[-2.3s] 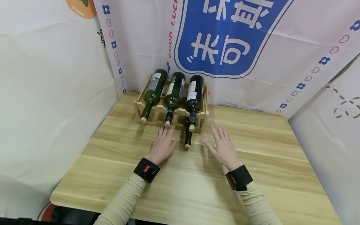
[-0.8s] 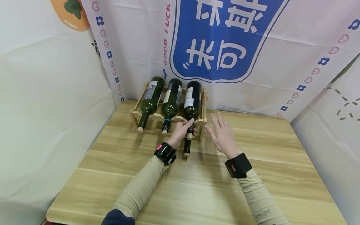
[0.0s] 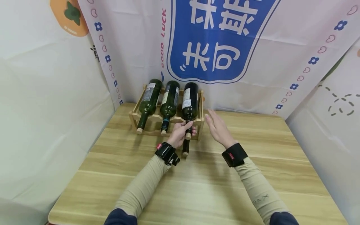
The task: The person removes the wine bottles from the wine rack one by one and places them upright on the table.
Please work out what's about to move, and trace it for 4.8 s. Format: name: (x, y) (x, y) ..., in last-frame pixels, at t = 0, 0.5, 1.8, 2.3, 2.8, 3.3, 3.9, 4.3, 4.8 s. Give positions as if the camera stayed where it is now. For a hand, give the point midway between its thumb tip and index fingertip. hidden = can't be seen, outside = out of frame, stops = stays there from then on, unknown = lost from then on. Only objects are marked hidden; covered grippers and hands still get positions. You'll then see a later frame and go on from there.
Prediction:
olive-green wine bottle with white label: (190, 107) (191, 106) (203, 107) (210, 110) (217, 113) (221, 116) (226, 118) (230, 119) (234, 120)
left hand: (189, 123) (190, 123) (203, 128) (212, 132) (220, 136) (225, 140) (230, 142) (234, 144) (238, 146)
right hand: (202, 112) (200, 104) (201, 100) (208, 103) (214, 107) (218, 110) (224, 112) (227, 114) (232, 115)

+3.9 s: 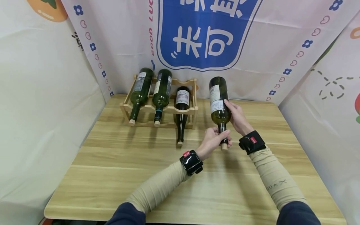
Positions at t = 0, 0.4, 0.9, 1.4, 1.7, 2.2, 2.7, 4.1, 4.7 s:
olive-green wine bottle with white label: (220, 108) (223, 109) (227, 110) (231, 111) (232, 111) (234, 112) (236, 113) (241, 116) (243, 118)
left hand: (224, 132) (228, 133) (232, 135) (235, 137) (237, 137) (239, 139) (240, 140) (244, 142) (247, 143)
right hand: (218, 102) (221, 103) (226, 104) (229, 106) (231, 106) (233, 106) (234, 108) (239, 111) (241, 113)

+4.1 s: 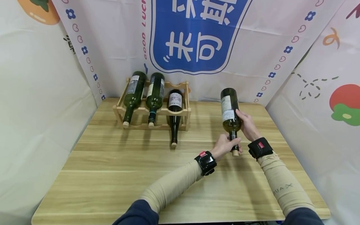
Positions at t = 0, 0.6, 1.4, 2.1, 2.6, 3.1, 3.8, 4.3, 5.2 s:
olive-green wine bottle with white label: (231, 116) (233, 118) (236, 117) (239, 116) (240, 113) (240, 113) (250, 109) (256, 104) (253, 109)
left hand: (235, 140) (237, 141) (239, 140) (240, 135) (241, 130) (244, 125) (232, 115) (238, 116) (241, 123)
right hand: (229, 112) (231, 113) (234, 113) (242, 113) (239, 123) (235, 118) (249, 103) (257, 89) (254, 90)

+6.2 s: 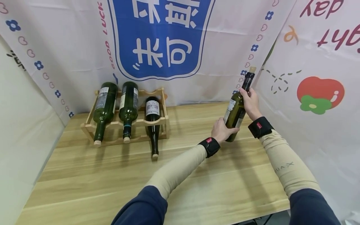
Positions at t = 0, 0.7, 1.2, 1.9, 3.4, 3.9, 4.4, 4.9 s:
olive-green wine bottle with white label: (237, 109) (237, 113) (237, 115) (235, 117) (233, 120) stops
left hand: (227, 124) (228, 127) (227, 128) (225, 130) (216, 133) (204, 135) (193, 137) (181, 139)
right hand: (236, 90) (236, 97) (235, 100) (233, 101) (235, 114) (233, 132) (218, 139) (201, 137)

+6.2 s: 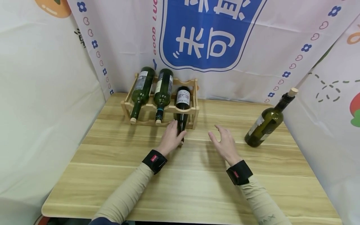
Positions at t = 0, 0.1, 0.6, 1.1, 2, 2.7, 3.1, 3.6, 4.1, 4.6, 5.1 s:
green wine bottle with blue neck band: (163, 93) (163, 93) (163, 93) (163, 93) (163, 93) (163, 93) (163, 93) (163, 93) (162, 93) (166, 92) (173, 94)
left hand: (176, 125) (174, 125) (167, 124) (166, 125) (152, 110) (159, 109) (159, 109) (158, 110) (157, 112) (162, 114) (171, 116)
right hand: (207, 128) (206, 128) (202, 127) (194, 125) (192, 123) (189, 120) (186, 111) (173, 96) (162, 88) (164, 86) (172, 87)

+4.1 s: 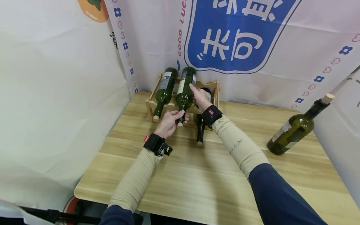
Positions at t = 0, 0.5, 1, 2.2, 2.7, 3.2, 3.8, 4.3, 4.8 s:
green wine bottle with blue neck band: (186, 93) (190, 93) (197, 94) (212, 96) (216, 97) (219, 98) (223, 99) (227, 101) (230, 103)
left hand: (180, 112) (185, 113) (193, 116) (209, 120) (213, 121) (216, 123) (220, 125) (224, 126) (226, 129)
right hand: (185, 88) (187, 87) (195, 87) (210, 90) (214, 90) (217, 90) (221, 92) (226, 94) (229, 96)

